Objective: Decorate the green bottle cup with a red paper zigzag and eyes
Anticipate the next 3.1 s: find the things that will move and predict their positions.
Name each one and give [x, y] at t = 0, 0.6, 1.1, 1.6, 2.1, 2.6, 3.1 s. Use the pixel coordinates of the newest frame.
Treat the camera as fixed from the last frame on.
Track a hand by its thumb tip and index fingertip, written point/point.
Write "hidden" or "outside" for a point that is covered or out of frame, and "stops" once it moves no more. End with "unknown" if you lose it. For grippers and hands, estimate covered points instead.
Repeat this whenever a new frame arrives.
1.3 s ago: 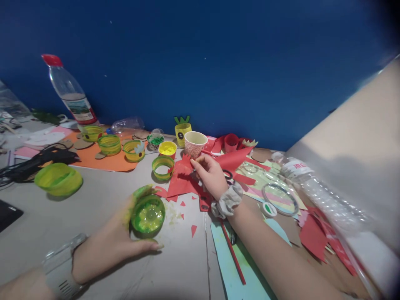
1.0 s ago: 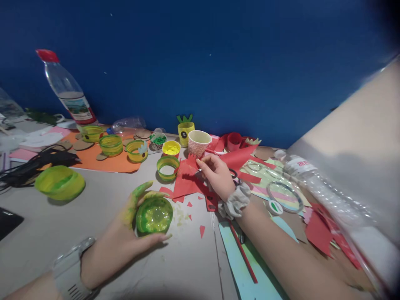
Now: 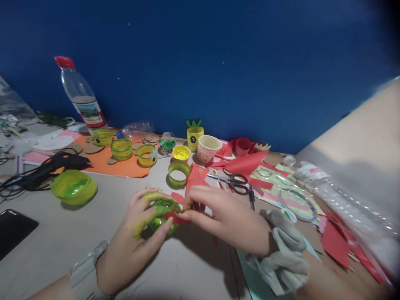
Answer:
red paper zigzag: [175, 217] [177, 222] [177, 214] [170, 203] stops
red paintbrush: [255, 249] [255, 249] [255, 249] [255, 249] [255, 249] [261, 230] [256, 227]
left hand: [166, 219]/[177, 208] [168, 222]/[181, 220] [165, 218]/[173, 216] [160, 208]/[167, 201] [157, 209]/[164, 204] [158, 208]/[165, 203] [159, 208]/[165, 201]
right hand: [181, 212]/[191, 217] [182, 218]/[183, 223] [216, 186]/[217, 188] unknown

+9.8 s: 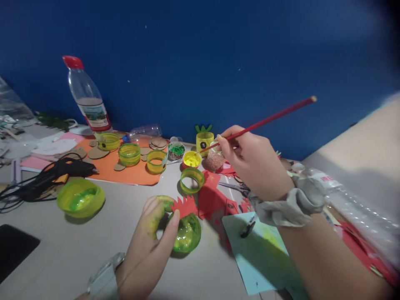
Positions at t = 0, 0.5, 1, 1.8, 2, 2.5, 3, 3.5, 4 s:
red paintbrush: [256, 126] [245, 132] [248, 129] [240, 133] [244, 131] [243, 131] [237, 136] [242, 135] [235, 138]
left hand: [176, 211]/[179, 212] [177, 213]/[180, 221] [179, 214]/[183, 219] [179, 216]/[183, 218] stops
right hand: [219, 139]/[221, 147] [215, 144]/[217, 149] [215, 143]/[217, 148] [212, 145]/[214, 150] [213, 144]/[215, 149] [210, 146]/[212, 150] stops

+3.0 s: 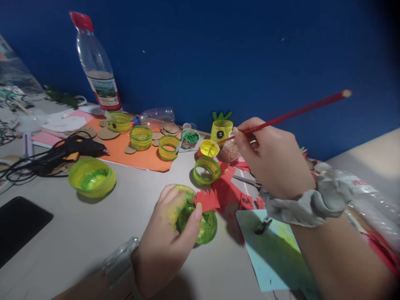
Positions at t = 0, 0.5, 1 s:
red paintbrush: [276, 121] [285, 120] [273, 124]

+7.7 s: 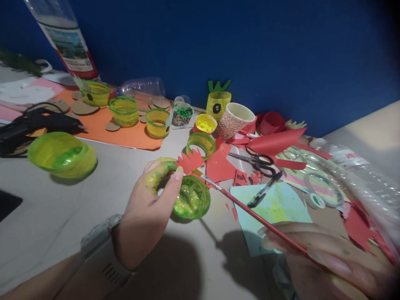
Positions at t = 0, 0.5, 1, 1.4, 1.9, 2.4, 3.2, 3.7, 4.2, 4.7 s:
red paper zigzag: [190, 162] [191, 161] [192, 163] [197, 174] [191, 168] [191, 164] [193, 170] [193, 172] [191, 170] [192, 169]
red paintbrush: hidden hidden [294, 225] [262, 228] [266, 273] stops
left hand: [179, 169]/[185, 180] [182, 170]/[186, 178] [180, 169]/[182, 180] [182, 176]/[184, 185] [171, 171]/[182, 171] [175, 170]/[184, 166] [196, 224]/[178, 147] [198, 222]/[192, 150] [198, 213]/[195, 171] [199, 210]/[194, 172]

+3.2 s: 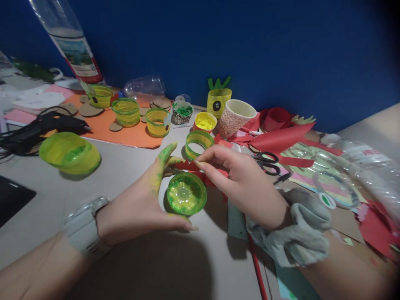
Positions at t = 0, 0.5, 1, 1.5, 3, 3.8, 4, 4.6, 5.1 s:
green painted bottle-bottom cup: [186, 195] [186, 194] [186, 187] stops
left hand: [191, 220]/[175, 145] [193, 217]/[186, 147] [194, 209]/[192, 168] [194, 206]/[191, 169] [195, 208]/[191, 165] [192, 208]/[192, 168] [190, 209]/[193, 166] [187, 207]/[193, 169] [185, 207]/[194, 168]
right hand: [200, 163]/[197, 169] [198, 167]/[194, 172] [198, 165]/[193, 164] [206, 163]/[196, 154] [198, 176]/[191, 171] [199, 169]/[193, 171] [199, 169]/[193, 173] [200, 168]/[192, 171] [202, 169]/[196, 174]

